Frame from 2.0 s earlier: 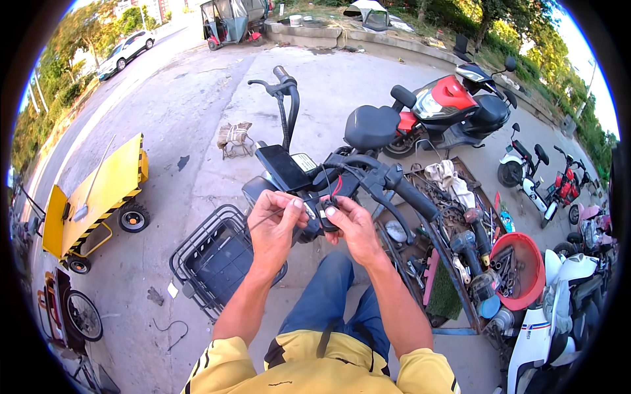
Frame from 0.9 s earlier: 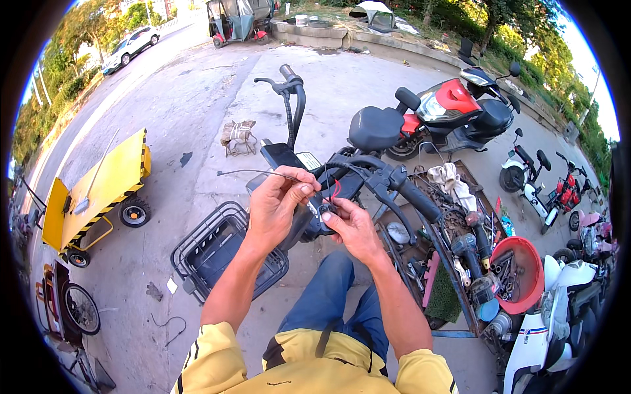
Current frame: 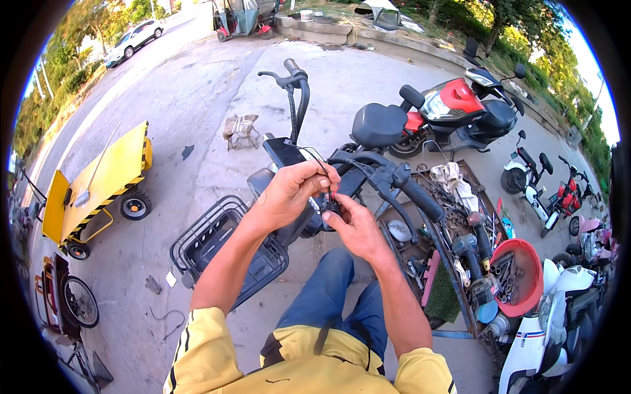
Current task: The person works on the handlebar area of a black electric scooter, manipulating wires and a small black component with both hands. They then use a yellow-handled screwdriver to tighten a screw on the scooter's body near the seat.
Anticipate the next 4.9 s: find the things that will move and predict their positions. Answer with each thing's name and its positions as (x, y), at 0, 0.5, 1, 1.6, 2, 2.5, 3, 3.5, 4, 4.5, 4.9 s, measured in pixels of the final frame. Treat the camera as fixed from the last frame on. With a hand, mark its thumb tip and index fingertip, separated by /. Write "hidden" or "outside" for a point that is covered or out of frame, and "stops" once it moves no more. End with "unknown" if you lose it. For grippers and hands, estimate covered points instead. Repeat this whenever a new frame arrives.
black cable tie: (312, 154) (267, 183) (265, 203) (265, 204) (266, 206) (268, 209) (266, 197) (271, 197) (277, 196) (275, 219) (279, 222)
left hand: (327, 181)/(334, 181) (305, 188)/(306, 184) (301, 196)/(296, 198) (296, 195)/(293, 197) (297, 197)/(293, 198) (299, 198)/(295, 199) (300, 196)/(297, 198) (308, 197)/(304, 199) (318, 209)/(318, 204) (317, 215)/(306, 212) (324, 216)/(306, 209)
right hand: (326, 215)/(330, 201) (338, 206)/(325, 199) (336, 204)/(325, 191) (326, 205)/(327, 184) (325, 205)/(329, 183) (326, 207)/(331, 183) (324, 207)/(330, 185) (324, 210)/(328, 185) (327, 212)/(334, 187) (326, 211)/(335, 185) (326, 210)/(327, 200)

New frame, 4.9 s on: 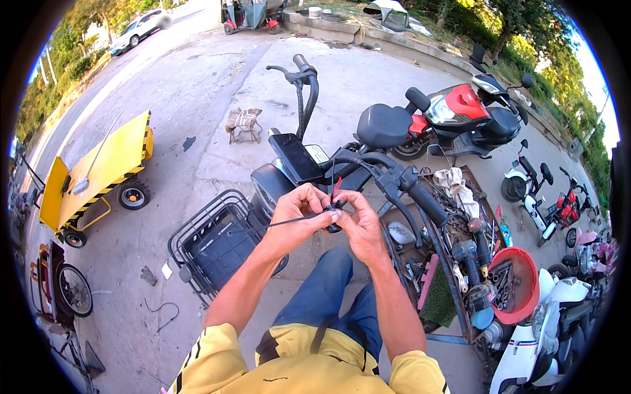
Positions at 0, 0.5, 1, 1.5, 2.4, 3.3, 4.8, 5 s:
black cable tie: (287, 221) (284, 218) (278, 221) (278, 210) (276, 217) (274, 216) (286, 219) (283, 217)
left hand: (333, 216)/(316, 208) (331, 211)/(313, 205) (326, 210)/(309, 209) (319, 211)/(310, 205) (316, 217)/(310, 212) (311, 216)/(307, 211) (329, 223)/(327, 208) (325, 220)/(323, 209)
right hand: (336, 210)/(337, 200) (335, 210)/(336, 201) (333, 213)/(332, 202) (332, 212)/(332, 202) (327, 220)/(328, 208) (318, 217)/(318, 207) (340, 208)/(335, 210) (336, 205)/(333, 205)

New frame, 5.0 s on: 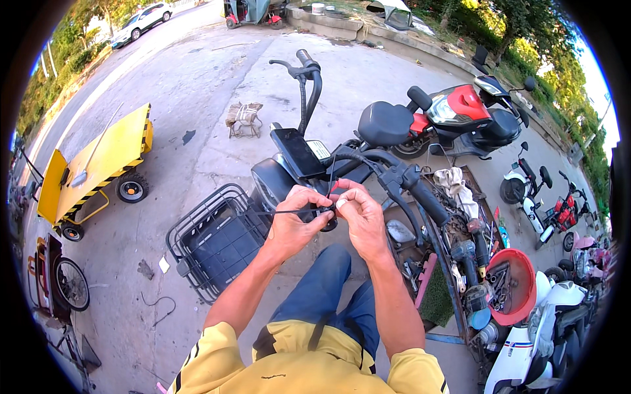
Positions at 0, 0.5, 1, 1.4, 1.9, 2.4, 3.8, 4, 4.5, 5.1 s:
small black electrical module with wires: (328, 217) (323, 211) (342, 191) (357, 159) (385, 126) (396, 135) (401, 140) (401, 137) stops
black cable tie: (285, 212) (273, 192) (297, 177) (323, 101) (372, 77) (400, 89) (403, 95) (402, 95) (406, 96) (410, 96)
left hand: (327, 216)/(326, 204) (326, 205)/(323, 191) (342, 178)/(346, 166) (358, 139)/(364, 130) (390, 111)/(394, 109) (405, 123)/(408, 125) (411, 126)/(409, 127) (412, 123)/(410, 125) (411, 125)/(409, 126) (415, 124)/(415, 127)
right hand: (339, 201)/(336, 200) (330, 200)/(326, 192) (354, 177)/(342, 176) (374, 151)/(359, 153) (417, 137)/(414, 128) (411, 135)/(405, 135) (418, 145)/(416, 144) (418, 145)/(417, 145) (416, 140)/(415, 144) (418, 135)/(414, 138)

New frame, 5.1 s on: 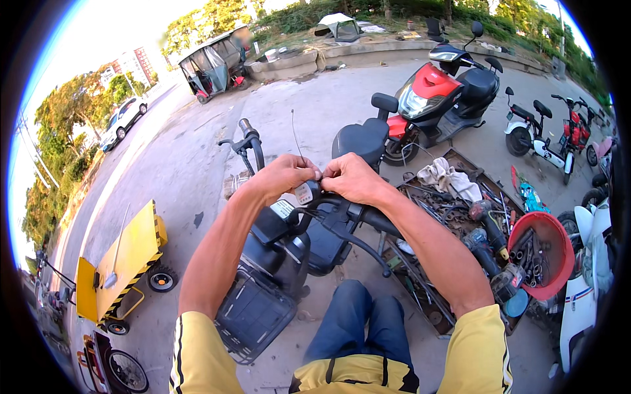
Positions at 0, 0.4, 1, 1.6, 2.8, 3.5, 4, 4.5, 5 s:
small black electrical module with wires: (307, 193) (316, 186) (319, 144) (304, 106) (337, 104) (348, 109) (364, 101) (362, 103) (348, 108)
black cable tie: (300, 151) (310, 145) (299, 113) (282, 98) (317, 95) (339, 95) (344, 94) (344, 95) (328, 100)
left hand: (317, 176)/(319, 177) (321, 174)/(320, 174) (324, 131)/(322, 132) (308, 103)/(306, 101) (337, 99)/(335, 101) (347, 98)/(348, 98) (357, 100)/(356, 100) (357, 102)/(356, 102) (344, 108)/(348, 107)
right hand: (324, 184)/(326, 187) (329, 180)/(333, 183) (333, 136)/(336, 135) (314, 102)/(319, 105) (347, 105)/(345, 112) (355, 116)/(348, 124) (367, 91)/(364, 107) (368, 100)/(366, 109) (361, 110)/(352, 121)

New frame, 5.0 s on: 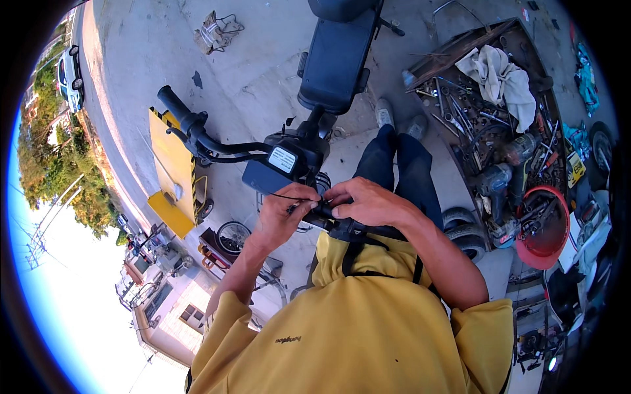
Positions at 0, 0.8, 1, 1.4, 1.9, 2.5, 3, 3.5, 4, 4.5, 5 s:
small black electrical module with wires: (317, 218) (324, 193) (330, 192) (336, 191) (333, 194) (322, 208) (319, 216) (301, 225) (283, 239) (267, 260) (263, 269)
black cable tie: (282, 196) (303, 167) (307, 182) (293, 204) (284, 208) (273, 217) (275, 220) (261, 196) (269, 210) (245, 213) (239, 239)
left hand: (312, 203)/(316, 197) (318, 180)/(321, 172) (325, 187)/(321, 177) (328, 190)/(323, 181) (326, 194)/(317, 188) (316, 206)/(307, 198) (315, 212)/(303, 192) (297, 215)/(289, 198) (280, 226)/(274, 209) (265, 242)/(260, 230) (252, 253)/(252, 246)
right hand: (337, 210)/(329, 197) (337, 179)/(333, 176) (338, 175)/(335, 173) (343, 174)/(334, 170) (342, 182)/(332, 176) (329, 193)/(330, 186) (320, 200)/(321, 194) (315, 194)/(314, 192) (293, 223)/(292, 221) (277, 246)/(274, 248) (271, 255)/(269, 251)

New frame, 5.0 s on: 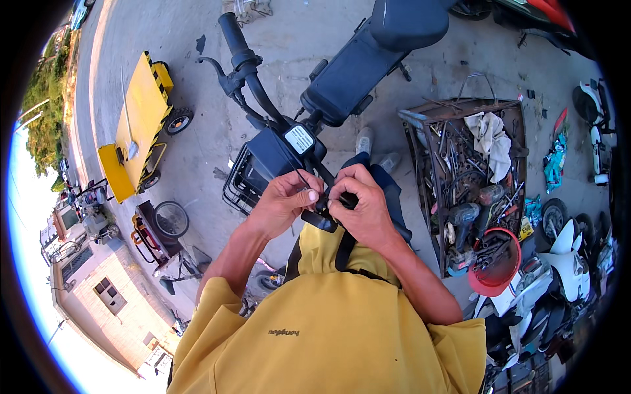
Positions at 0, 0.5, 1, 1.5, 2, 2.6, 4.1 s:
small black electrical module with wires: (319, 219) (325, 223) (318, 226) (305, 233) (303, 223) (304, 219) (307, 224)
black cable tie: (301, 175) (294, 188) (293, 190) (278, 187) (281, 181) (280, 167) (298, 179)
left hand: (315, 196)/(315, 188) (312, 202)/(313, 190) (307, 200)/(310, 194) (293, 207)/(297, 204) (295, 198)/(297, 198) (299, 195)/(297, 200) (304, 206)/(302, 204)
right hand: (334, 204)/(337, 197) (339, 212)/(337, 202) (332, 219)/(333, 211) (315, 221)/(316, 216) (316, 215)/(316, 208) (319, 211)/(319, 204) (334, 201)/(327, 188)

